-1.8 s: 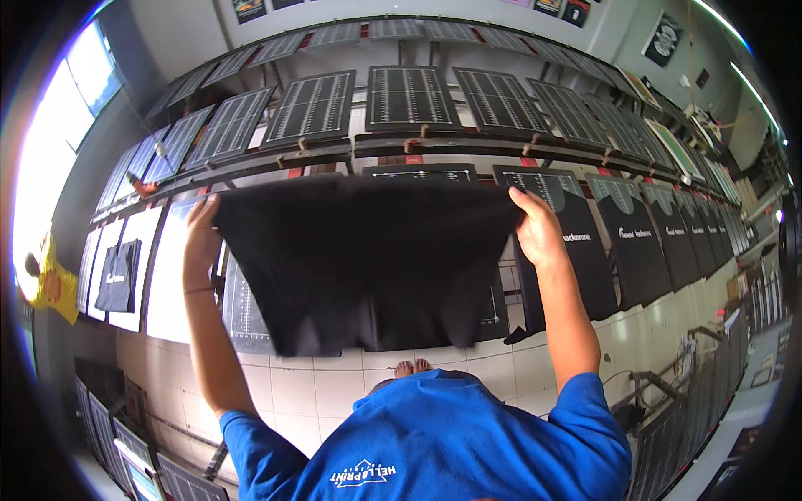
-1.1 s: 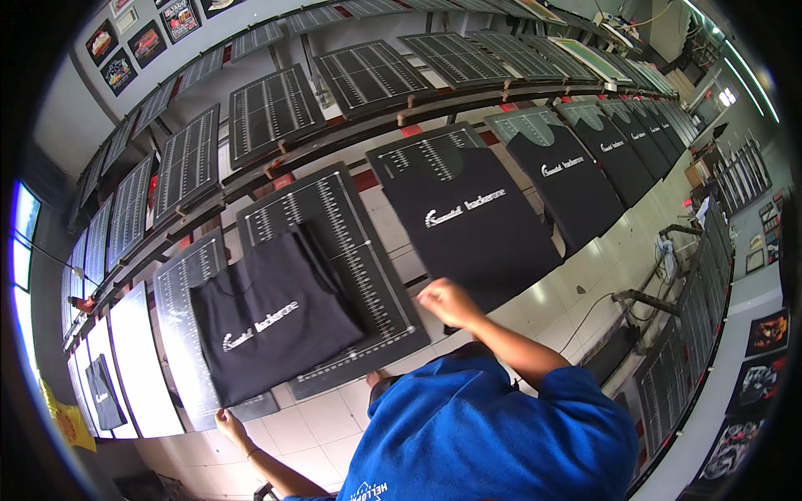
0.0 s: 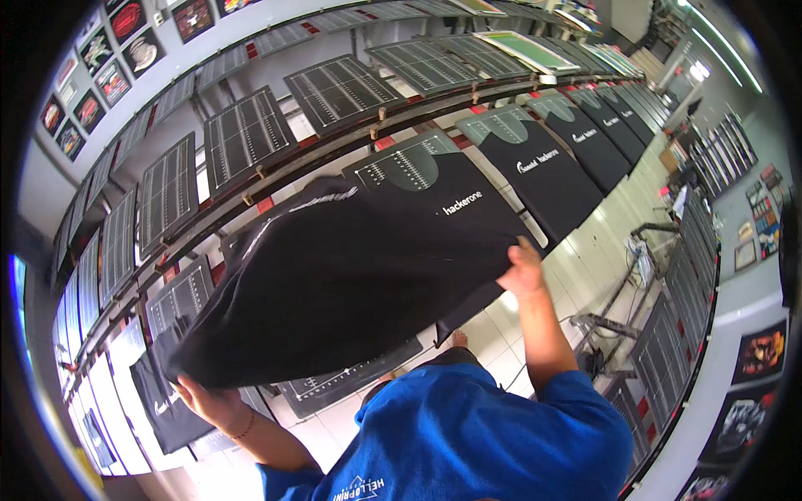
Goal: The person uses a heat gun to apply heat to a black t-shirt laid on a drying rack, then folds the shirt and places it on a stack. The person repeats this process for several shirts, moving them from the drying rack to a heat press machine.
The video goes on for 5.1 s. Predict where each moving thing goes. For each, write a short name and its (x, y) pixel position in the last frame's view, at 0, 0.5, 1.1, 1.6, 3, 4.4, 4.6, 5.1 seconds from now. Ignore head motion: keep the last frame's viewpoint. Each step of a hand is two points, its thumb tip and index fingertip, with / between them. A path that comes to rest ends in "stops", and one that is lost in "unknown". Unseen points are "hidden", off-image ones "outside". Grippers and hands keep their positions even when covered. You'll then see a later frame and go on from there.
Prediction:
black printed shirt: (351, 288) (460, 157) (485, 222) (460, 239) (479, 237) (425, 169) (398, 210) (418, 243)
left hand: (184, 372)/(179, 343) (308, 141)/(306, 139) (415, 308)/(419, 311) (434, 356)/(433, 356) (420, 321)/(416, 314) (295, 245)/(287, 239) (321, 315)/(314, 316) (437, 283)/(435, 282)
right hand: (519, 243)/(491, 228) (544, 88)/(533, 88) (557, 216)/(552, 220) (555, 264)/(556, 267) (559, 225)/(552, 227) (540, 151)/(531, 147) (506, 217)/(502, 211) (565, 199)/(564, 201)

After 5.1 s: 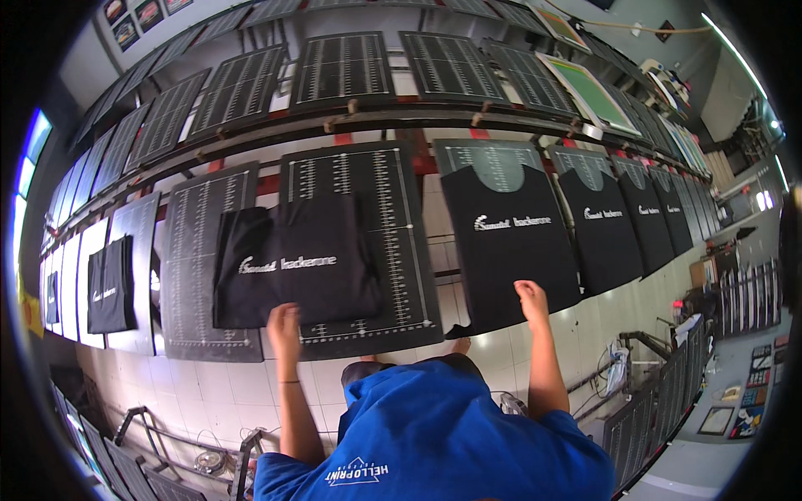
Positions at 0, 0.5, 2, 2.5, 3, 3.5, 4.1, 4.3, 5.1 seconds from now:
black printed shirt: (514, 244) (529, 249) (688, 221) (623, 239) (607, 235) (639, 216) (646, 232) (611, 240) (614, 233)
left hand: (295, 310)/(297, 307) (439, 345)/(441, 343) (647, 222)/(633, 210) (571, 311)/(572, 317) (568, 289)/(559, 288) (604, 218)/(588, 214) (601, 265)/(585, 258) (568, 282)/(560, 282) (584, 252)/(579, 254)
right hand: (518, 284)/(517, 285) (571, 306)/(557, 310) (700, 229)/(691, 223) (647, 279)/(644, 279) (636, 263)/(629, 261) (668, 208)/(660, 206) (674, 246)/(666, 245) (643, 264)/(635, 266) (648, 236)/(638, 239)

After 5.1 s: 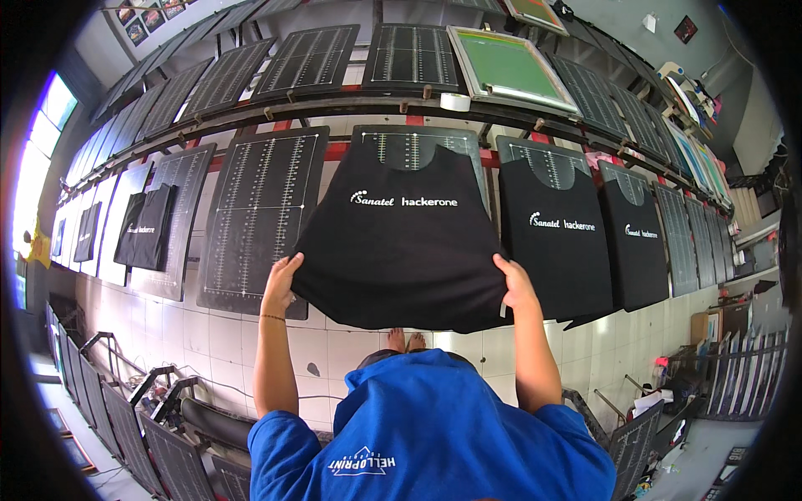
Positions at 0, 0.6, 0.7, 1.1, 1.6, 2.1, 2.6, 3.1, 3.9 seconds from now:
black printed shirt: (401, 240) (352, 228) (339, 184) (345, 228) (343, 245) stops
black printed shirt: (558, 242) (558, 242) (558, 242) (558, 242) (558, 242) (620, 241) (660, 224) (512, 168) (337, 113)
left hand: (299, 255)/(305, 257) (192, 181)/(192, 173) (167, 187)/(165, 175) (235, 295)/(233, 289) (497, 261)/(490, 250) (503, 297)/(498, 303) (530, 152)/(532, 152) (282, 86)/(303, 70) (153, 131)/(151, 123)
right hand: (501, 258)/(489, 260) (503, 183)/(490, 184) (502, 175)/(488, 174) (436, 284)/(438, 279) (611, 264)/(605, 267) (616, 289)/(606, 294) (685, 210)/(680, 208) (715, 220)/(706, 204) (567, 133)/(560, 127)

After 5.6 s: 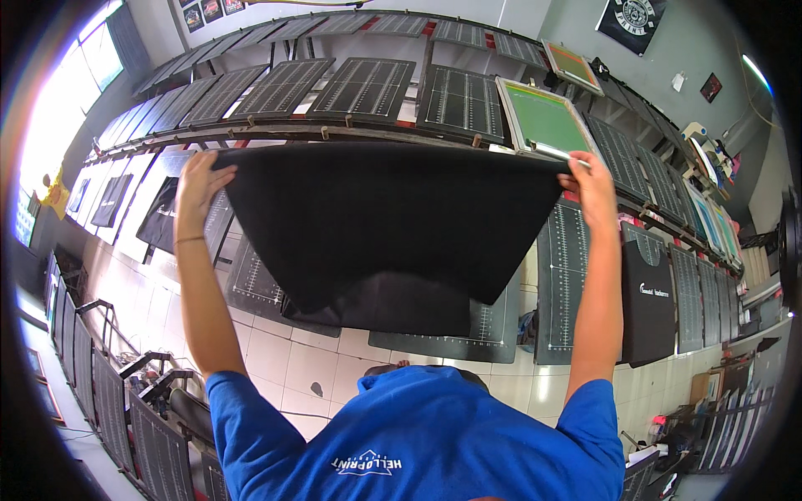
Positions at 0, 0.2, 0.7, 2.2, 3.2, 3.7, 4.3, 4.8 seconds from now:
black printed shirt: (395, 215) (395, 185) (379, 249) hidden (378, 256) stops
black printed shirt: (648, 301) (648, 301) (648, 301) (644, 310) (667, 321) (605, 386) (499, 310) (349, 234)
left hand: (209, 152)/(213, 153) (209, 134)/(213, 133) (251, 294)/(250, 292) (597, 357)/(598, 367) (605, 325)/(607, 307) (242, 367)/(273, 349) (345, 403)/(356, 410) (205, 179)/(225, 180)
right hand: (575, 159)/(571, 153) (577, 143)/(571, 138) (505, 304)/(500, 301) (664, 355)/(647, 356) (698, 364)/(692, 344) (679, 282)/(666, 273) (676, 276)/(659, 247) (603, 196)/(599, 190)

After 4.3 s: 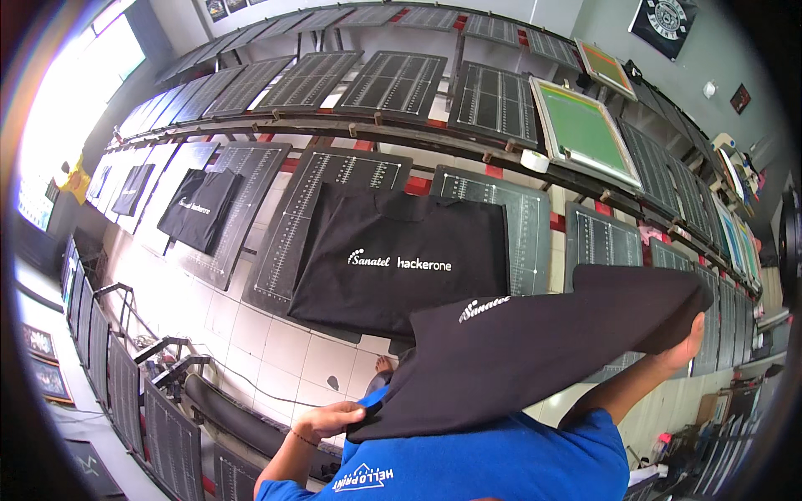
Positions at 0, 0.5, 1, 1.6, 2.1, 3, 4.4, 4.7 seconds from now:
black printed shirt: (526, 351) (369, 273) (367, 182) (383, 224) (369, 223) (391, 260) (119, 262) (122, 238)
left hand: (361, 413)/(371, 419) (225, 186)/(247, 186) (203, 172)/(211, 161) (234, 136)/(232, 128) (268, 275)/(262, 261) (293, 305)/(288, 306) (140, 239)/(143, 230) (120, 187)/(122, 186)
right hand: (701, 319)/(690, 287) (641, 227)/(638, 220) (659, 197)/(654, 175) (613, 155)/(607, 149) (550, 301)/(556, 283) (512, 336)/(513, 336) (367, 214)/(377, 192) (223, 186)/(225, 183)

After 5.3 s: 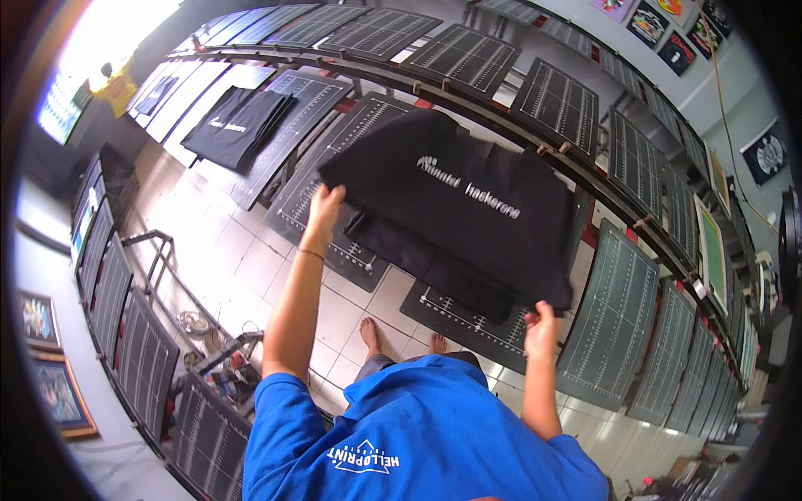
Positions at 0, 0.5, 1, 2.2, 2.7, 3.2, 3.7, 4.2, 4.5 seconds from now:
black printed shirt: (457, 207) (446, 220) (401, 170) (223, 121) (239, 124) (168, 92) (101, 113) (130, 78) (143, 76)
left hand: (343, 188)/(343, 185) (364, 227)/(357, 235) (309, 139)/(319, 136) (188, 134)/(189, 137) (197, 145)/(197, 153) (153, 92)/(156, 90) (86, 118)/(88, 115) (121, 79)/(120, 75) (130, 84)/(132, 84)
right hand: (543, 302)/(546, 300) (511, 316)/(512, 327) (602, 239)/(599, 231) (248, 159)/(253, 162) (263, 176)/(272, 187) (183, 59)/(197, 59) (130, 89)/(138, 87) (144, 66)/(144, 66) (149, 87)/(150, 88)

